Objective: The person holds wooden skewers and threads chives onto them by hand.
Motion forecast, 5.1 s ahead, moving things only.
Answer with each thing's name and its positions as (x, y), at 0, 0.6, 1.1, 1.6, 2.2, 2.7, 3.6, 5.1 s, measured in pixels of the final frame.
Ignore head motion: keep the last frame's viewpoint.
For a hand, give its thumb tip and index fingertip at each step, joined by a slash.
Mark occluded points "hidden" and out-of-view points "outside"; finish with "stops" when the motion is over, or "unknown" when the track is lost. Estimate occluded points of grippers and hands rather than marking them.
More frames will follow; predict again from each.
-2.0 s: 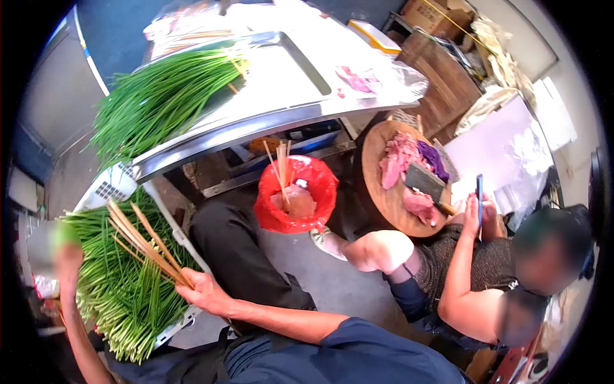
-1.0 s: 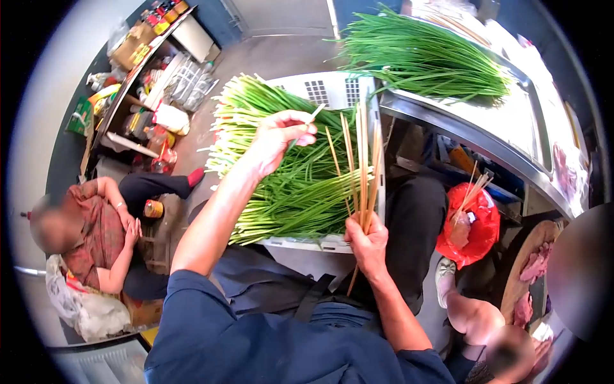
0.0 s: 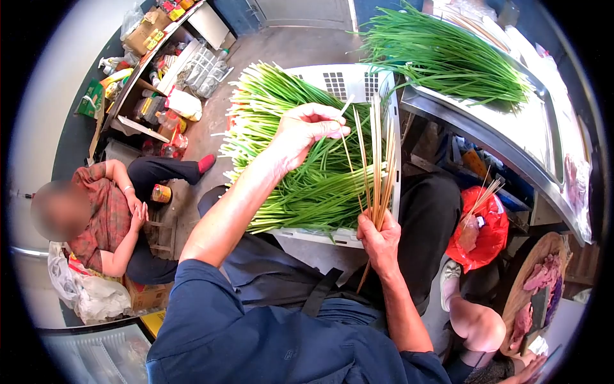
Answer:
single green chive: (339, 116) (340, 118) (335, 125) (346, 160) hidden hidden hidden hidden
single green chive: hidden hidden hidden hidden hidden (254, 53) (284, 45) (343, 121)
left hand: (336, 124)/(338, 116) (336, 126)/(339, 116) (333, 123)/(337, 128) (343, 151)/(346, 148) (275, 107)/(274, 107) (253, 43)/(261, 49) (289, 51)/(299, 38) (338, 122)/(343, 125)

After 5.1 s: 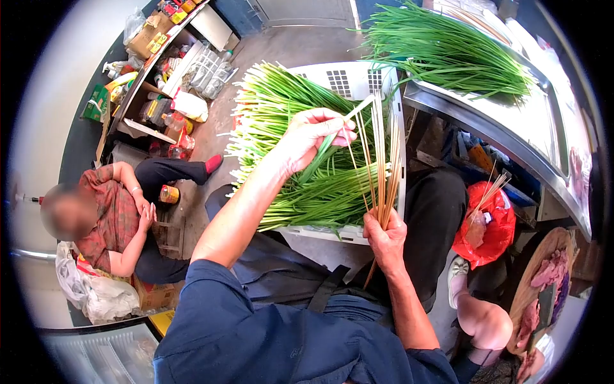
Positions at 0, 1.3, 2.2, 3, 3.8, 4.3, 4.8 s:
single green chive: (345, 118) (366, 183) hidden hidden hidden hidden hidden
single green chive: hidden hidden hidden (248, 58) (349, 119) (350, 113) (353, 117)
left hand: (341, 119)/(346, 122) (369, 203)/(371, 203) (264, 130)/(262, 129) (261, 60)/(256, 64) (345, 126)/(351, 118) (344, 119)/(351, 110) (347, 125)/(353, 118)

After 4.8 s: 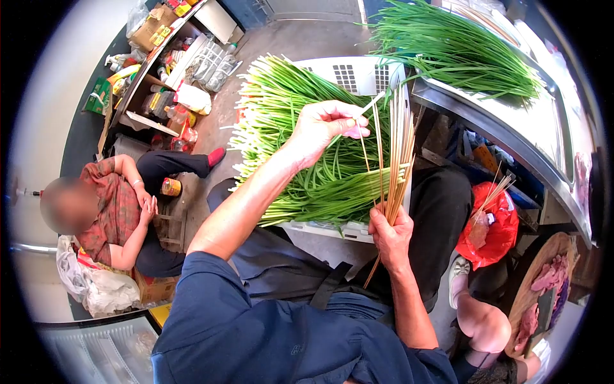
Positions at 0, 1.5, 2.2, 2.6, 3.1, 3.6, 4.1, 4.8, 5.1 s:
single green chive: hidden hidden (262, 51) (271, 30) (351, 106) (359, 106) (362, 110) (375, 159) hidden
left hand: (354, 120)/(360, 114) (280, 102)/(278, 103) (262, 54)/(261, 51) (276, 35)/(281, 23) (350, 112)/(355, 100) (354, 115)/(359, 107) (356, 118)/(360, 114) (370, 159)/(368, 159) (323, 101)/(324, 98)

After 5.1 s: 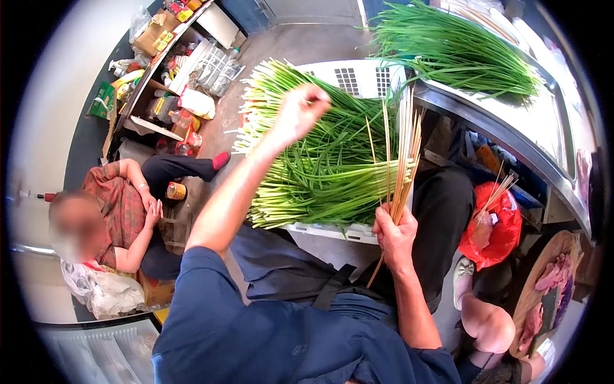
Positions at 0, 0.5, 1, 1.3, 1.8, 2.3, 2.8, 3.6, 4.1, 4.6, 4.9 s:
single green chive: hidden hidden (247, 48) (296, 51) (360, 113) (361, 112) (361, 115) (368, 133) hidden hidden hidden
left hand: (325, 105)/(326, 102) (285, 100)/(284, 99) (247, 40)/(246, 46) (295, 50)/(301, 50) (356, 119)/(361, 112) (357, 116)/(362, 107) (356, 122)/(361, 115) (365, 135)/(359, 111) (296, 97)/(302, 94) (288, 102)/(290, 100) (276, 70)/(277, 67)

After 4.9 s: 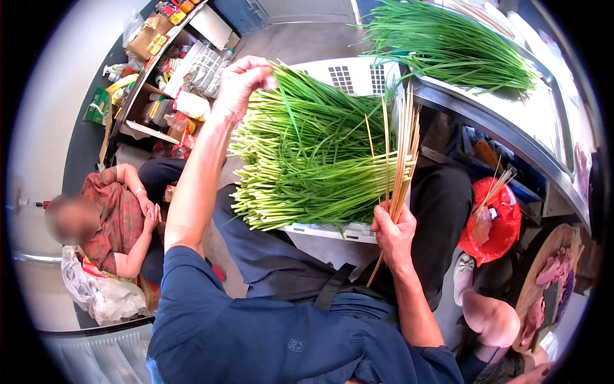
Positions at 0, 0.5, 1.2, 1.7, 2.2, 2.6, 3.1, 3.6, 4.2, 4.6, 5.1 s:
single green chive: (264, 67) (205, 22) (352, 118) (355, 112) (357, 112) (355, 112) (353, 111) (353, 112) (351, 115) (371, 154) hidden
left hand: (268, 70)/(269, 67) (202, 24)/(207, 22) (349, 123)/(355, 116) (349, 115)/(353, 111) (351, 113)/(353, 111) (349, 114)/(352, 111) (347, 113)/(351, 112) (348, 114)/(352, 113) (345, 114)/(350, 116) (371, 155)/(371, 154) (277, 99)/(281, 96)

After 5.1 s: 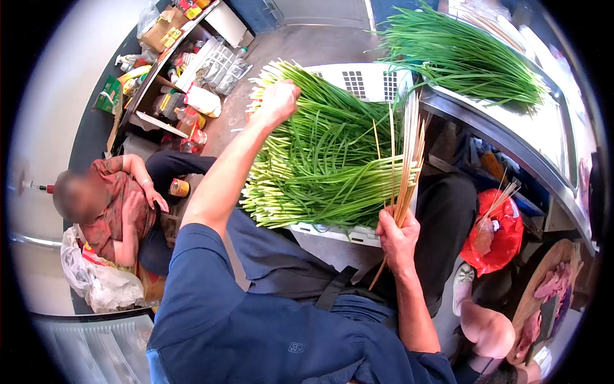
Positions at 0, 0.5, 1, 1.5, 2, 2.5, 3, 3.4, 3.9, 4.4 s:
bunch of wooden skewers with threaded chives: (406, 175) (405, 174) (406, 173) (406, 174) (405, 173) (403, 174) (402, 174) (407, 174) (431, 160) (522, 131)
single green chive: hidden (292, 84) (264, 42) (360, 110) (374, 112) (373, 115) (372, 125) (377, 158) (390, 144) (479, 80)
left hand: (291, 99)/(295, 97) (306, 92)/(301, 92) (261, 36)/(270, 41) (355, 114)/(361, 108) (367, 122)/(371, 115) (366, 124)/(370, 116) (367, 125)/(371, 128) (371, 164)/(373, 162) (345, 170)/(357, 167) (309, 150)/(328, 138)
right hand: (384, 212)/(383, 215) (383, 212)/(384, 214) (384, 212)/(383, 215) (382, 214)/(383, 215) (381, 214)/(382, 215) (381, 213)/(382, 215) (381, 215)/(382, 216) (383, 213)/(383, 215) (403, 213)/(404, 211) (479, 183)/(479, 184)

